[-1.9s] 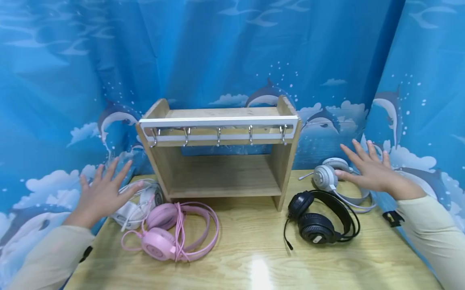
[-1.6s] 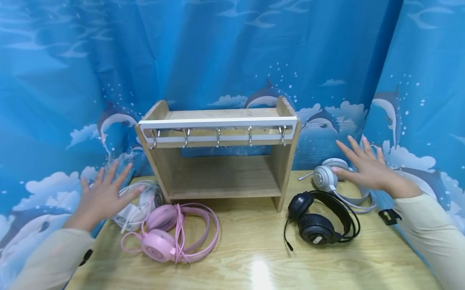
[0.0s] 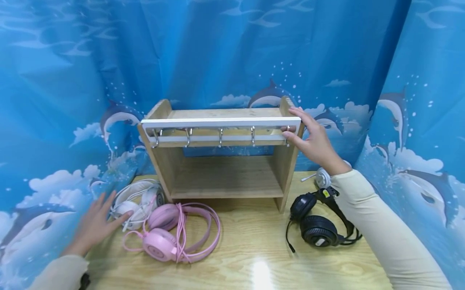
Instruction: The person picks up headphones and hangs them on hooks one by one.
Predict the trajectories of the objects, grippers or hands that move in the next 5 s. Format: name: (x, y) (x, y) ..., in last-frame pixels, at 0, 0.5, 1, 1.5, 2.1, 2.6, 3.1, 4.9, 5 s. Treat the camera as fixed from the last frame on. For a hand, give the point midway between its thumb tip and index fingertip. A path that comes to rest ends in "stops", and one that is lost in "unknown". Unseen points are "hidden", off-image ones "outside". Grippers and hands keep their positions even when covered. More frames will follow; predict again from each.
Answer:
left hand: (122, 200) (122, 205) (119, 208) (118, 209) (123, 211) (125, 209) (126, 210) (134, 205) unknown

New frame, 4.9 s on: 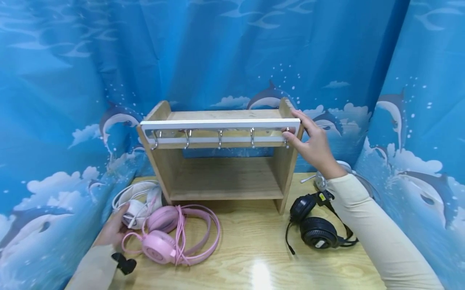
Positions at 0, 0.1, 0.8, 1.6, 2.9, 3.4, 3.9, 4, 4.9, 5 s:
white headphones: (139, 202) (138, 202) (133, 199) (125, 191) (115, 182) (107, 183) (100, 183) (97, 182) (135, 183) (138, 185)

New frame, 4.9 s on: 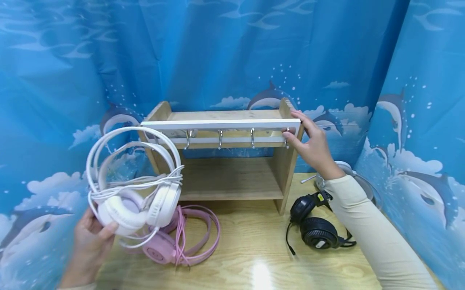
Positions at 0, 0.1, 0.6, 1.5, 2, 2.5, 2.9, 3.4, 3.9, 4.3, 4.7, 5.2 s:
white headphones: (135, 184) (139, 185) (142, 187) (152, 194) (156, 194) (161, 192) (162, 188) stops
left hand: (110, 209) (113, 210) (120, 211) (128, 215) (132, 212) (138, 203) (141, 196) (140, 193) (138, 193) (133, 201) (134, 219) (146, 236)

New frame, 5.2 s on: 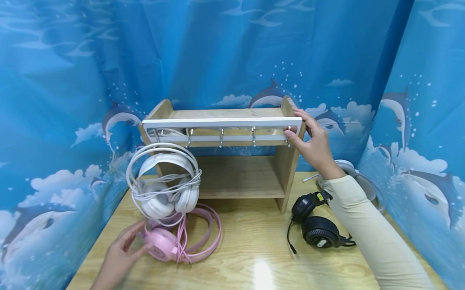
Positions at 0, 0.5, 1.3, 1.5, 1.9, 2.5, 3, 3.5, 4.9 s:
pink headphones: (182, 232) (182, 232) (182, 232) (181, 232) (181, 232) (179, 232) (183, 229) (193, 229) (215, 230)
left hand: (148, 234) (168, 246) (205, 255) (207, 255) (207, 260) (205, 254) (202, 252) (209, 247) (210, 231)

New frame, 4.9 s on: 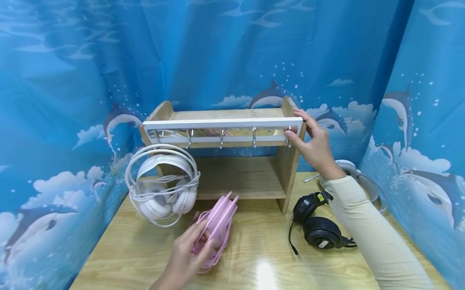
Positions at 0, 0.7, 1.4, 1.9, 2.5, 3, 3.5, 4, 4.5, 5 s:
pink headphones: (216, 231) (211, 226) (208, 225) (207, 215) (187, 193) (188, 190) (189, 197) (190, 196) (192, 195) (194, 193)
left hand: (211, 232) (197, 221) (188, 223) (178, 205) (154, 175) (154, 169) (157, 174) (161, 174) (163, 176) (165, 178)

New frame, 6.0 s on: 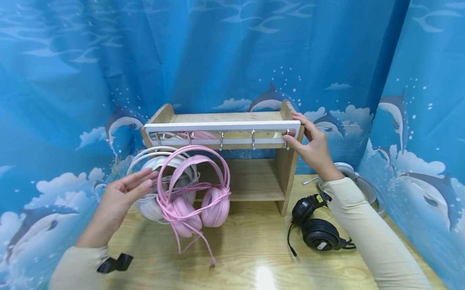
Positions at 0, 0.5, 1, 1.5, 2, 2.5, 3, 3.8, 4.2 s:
left hand: (151, 175) (134, 149) (139, 129) (149, 123) (156, 124) stops

